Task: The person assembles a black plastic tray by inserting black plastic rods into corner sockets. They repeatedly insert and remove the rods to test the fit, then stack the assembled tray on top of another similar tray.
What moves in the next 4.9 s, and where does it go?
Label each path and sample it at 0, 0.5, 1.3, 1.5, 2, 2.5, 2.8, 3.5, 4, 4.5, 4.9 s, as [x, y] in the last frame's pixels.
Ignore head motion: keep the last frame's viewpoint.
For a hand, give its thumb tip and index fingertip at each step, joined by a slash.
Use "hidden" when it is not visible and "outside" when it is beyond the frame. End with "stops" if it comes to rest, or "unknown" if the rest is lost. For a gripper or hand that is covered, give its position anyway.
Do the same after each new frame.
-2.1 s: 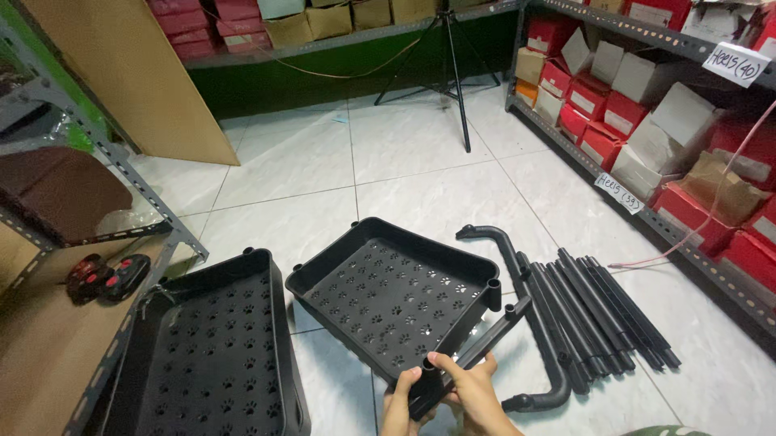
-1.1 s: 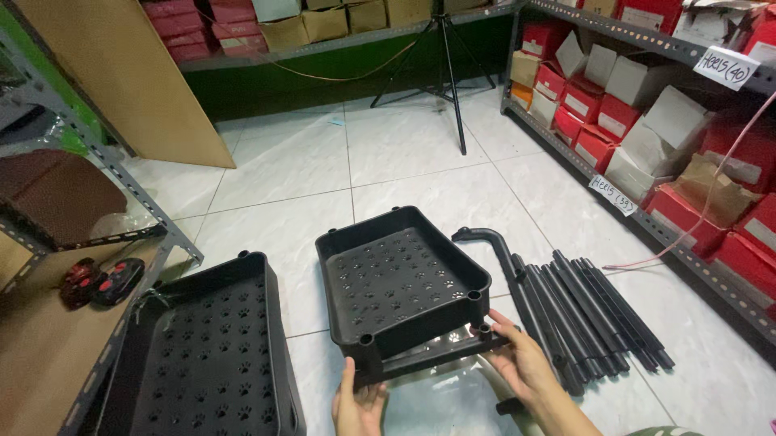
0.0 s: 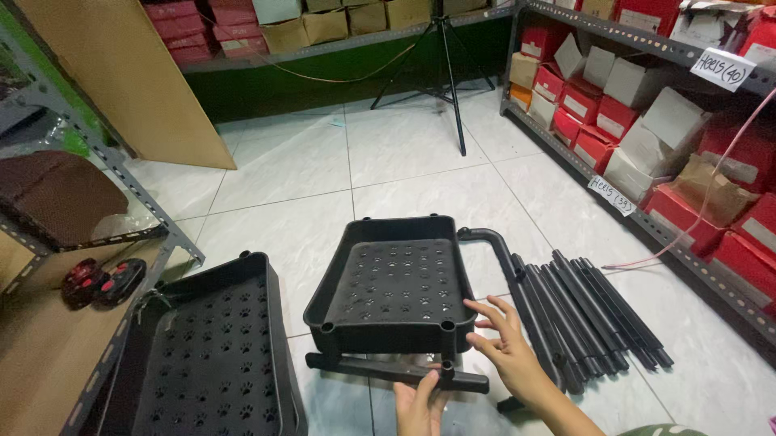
black plastic tray with paw-print holes: [394, 285] [389, 285] [392, 284] [393, 283] [393, 290] [390, 295] [390, 295] [408, 311] [407, 311] [412, 316] [412, 315]
black base bar with two pegs: [398, 372] [388, 373] [382, 371] [379, 367] [383, 373] [376, 381] [376, 381] [363, 386] [346, 382] hidden hidden
left hand: [435, 377]/[413, 356] [443, 377]/[405, 353] [433, 376]/[404, 355] [430, 375]/[408, 356] [415, 370]/[410, 356] [418, 364]/[392, 365] [415, 366]/[394, 364] [394, 387]/[388, 379] [414, 398]/[365, 367] [379, 397]/[359, 351] [432, 385]/[436, 354]
right hand: [472, 337]/[469, 308] [463, 332]/[460, 320] [454, 336]/[451, 327] [452, 339]/[449, 331] [453, 346]/[451, 339] [443, 364]/[443, 352] [443, 364]/[440, 354] [461, 362]/[448, 348] [455, 380]/[445, 362] [452, 389]/[438, 354] [474, 360]/[466, 324]

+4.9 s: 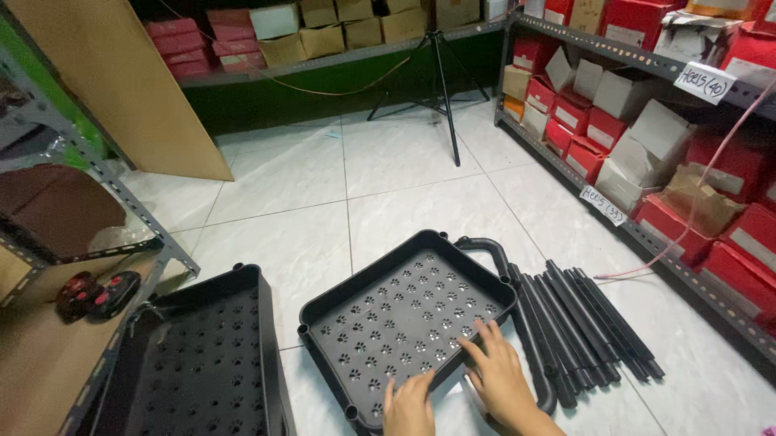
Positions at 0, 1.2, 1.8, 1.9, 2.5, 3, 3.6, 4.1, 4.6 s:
black plastic tray with paw-print holes: [406, 327] [400, 344] [397, 340] [396, 343] [390, 342] [393, 342] [401, 331] [405, 323] [385, 321]
black base bar with two pegs: [536, 325] [536, 325] [536, 325] [536, 325] [536, 325] [527, 324] [524, 322] [510, 317] [490, 314]
left hand: [427, 397]/[430, 366] [444, 406]/[437, 395] [476, 402]/[464, 381] [475, 405]/[461, 386] [506, 402]/[495, 389] [497, 410]/[493, 398] [504, 396]/[494, 390] [489, 375]/[474, 370] [435, 380]/[418, 375]
right hand: [468, 372]/[459, 336] [472, 395]/[475, 386] [543, 340]/[537, 334] [547, 342]/[545, 335] [541, 355]/[543, 336] [531, 346]/[551, 333] [522, 336]/[535, 337] [523, 324]/[512, 309] [498, 338]/[484, 309]

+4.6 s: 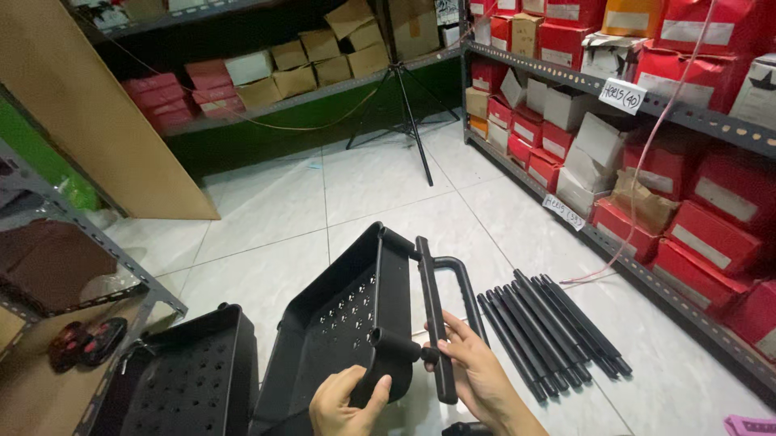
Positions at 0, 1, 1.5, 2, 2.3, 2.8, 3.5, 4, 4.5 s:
black plastic tray with paw-print holes: [339, 333] [341, 341] [340, 341] [339, 342] [338, 343] [340, 342] [347, 340] [352, 346] [352, 351]
black base bar with two pegs: [434, 320] [434, 329] [431, 332] [431, 332] [431, 333] [434, 331] [442, 340] [453, 348] [455, 351]
left hand: [386, 384]/[371, 380] [392, 396]/[376, 388] [392, 398]/[382, 392] [392, 398]/[380, 388] [393, 398]/[379, 388] [397, 394]/[385, 387] [400, 408]/[390, 405] [408, 356]/[388, 318] [413, 323]/[402, 274]
right hand: [441, 340]/[433, 315] [435, 354]/[439, 325] [434, 353]/[434, 327] [433, 353]/[431, 321] [433, 353]/[430, 321] [437, 352]/[434, 320] [448, 345]/[444, 321] [453, 331]/[458, 313] [461, 312]/[458, 297]

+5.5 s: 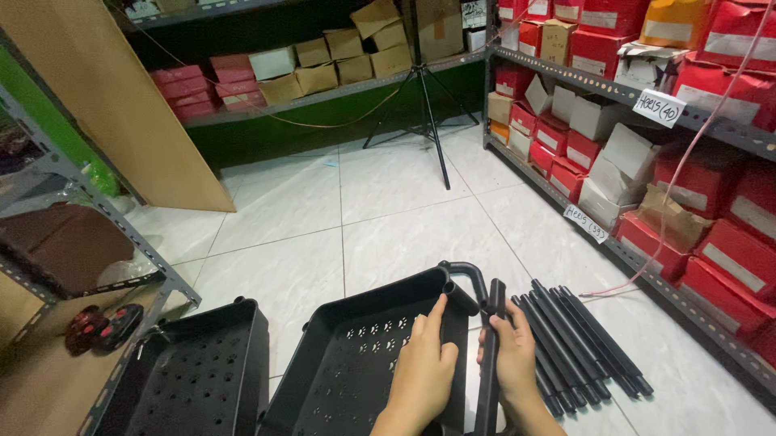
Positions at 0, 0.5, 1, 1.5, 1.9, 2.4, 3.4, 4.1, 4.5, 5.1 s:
black plastic tray with paw-print holes: [367, 361] [371, 356] [368, 355] [368, 358] [368, 360] [372, 349] [368, 349] [383, 368] [385, 366] [375, 344]
black base bar with two pegs: [490, 363] [485, 365] [484, 366] [484, 366] [485, 368] [474, 350] [466, 348] [491, 382] [490, 378] [474, 335]
left hand: [446, 345]/[438, 295] [448, 344]/[438, 294] [449, 346]/[437, 299] [451, 347]/[440, 299] [452, 344]/[442, 299] [441, 314]/[428, 287] [456, 377]/[421, 322] [475, 430]/[454, 379] [471, 416]/[455, 376] [485, 364]/[457, 322]
right hand: [495, 319]/[493, 301] [489, 318]/[484, 301] [485, 320]/[481, 303] [485, 321]/[479, 302] [485, 320]/[479, 301] [480, 344]/[468, 318] [473, 340]/[469, 320] [453, 332]/[499, 297] [459, 334]/[475, 294] [473, 341]/[462, 327]

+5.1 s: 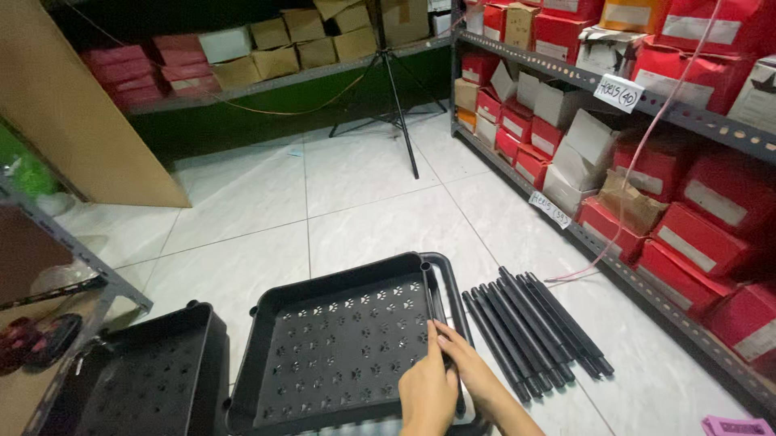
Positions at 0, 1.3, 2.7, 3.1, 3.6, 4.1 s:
black plastic tray with paw-print holes: [342, 348] [342, 363] [346, 347] [347, 346] [341, 354] [327, 362]
black plastic rod: [496, 348] [496, 348] [496, 348] [496, 345] [491, 318] [468, 321]
left hand: [456, 363]/[427, 321] [408, 421]/[405, 412] [460, 404]/[451, 379] [464, 404]/[457, 381] [456, 399]/[447, 392] [447, 401]/[438, 392]
right hand: [443, 340]/[433, 325] [406, 391]/[410, 358] [494, 356]/[492, 332] [488, 352]/[493, 327] [488, 325]/[485, 313] [458, 330]/[454, 310]

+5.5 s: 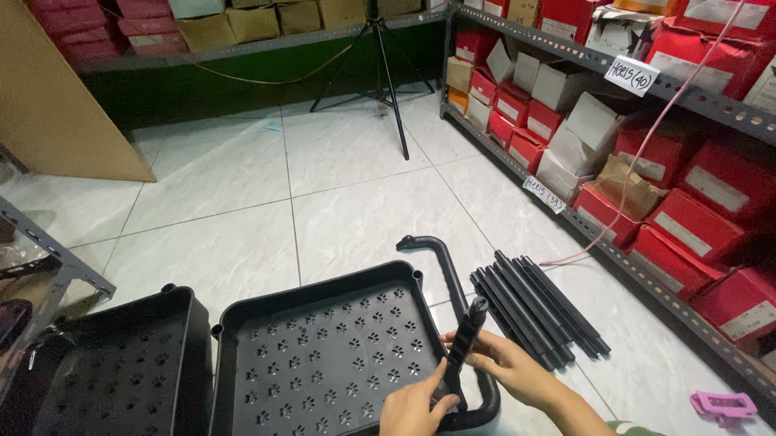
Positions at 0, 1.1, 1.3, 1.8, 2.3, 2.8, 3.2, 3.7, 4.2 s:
black plastic rod: [464, 339] [463, 339] [462, 337] [464, 340] [458, 336] [457, 337] [450, 331] [453, 333] [457, 330]
right hand: [467, 358]/[448, 338] [463, 346]/[459, 325] [499, 311]/[468, 304] [471, 285]/[470, 320] [490, 295]/[464, 313] [461, 290]/[465, 316] [470, 287]/[455, 310] [472, 288]/[456, 312] [465, 289]/[459, 336]

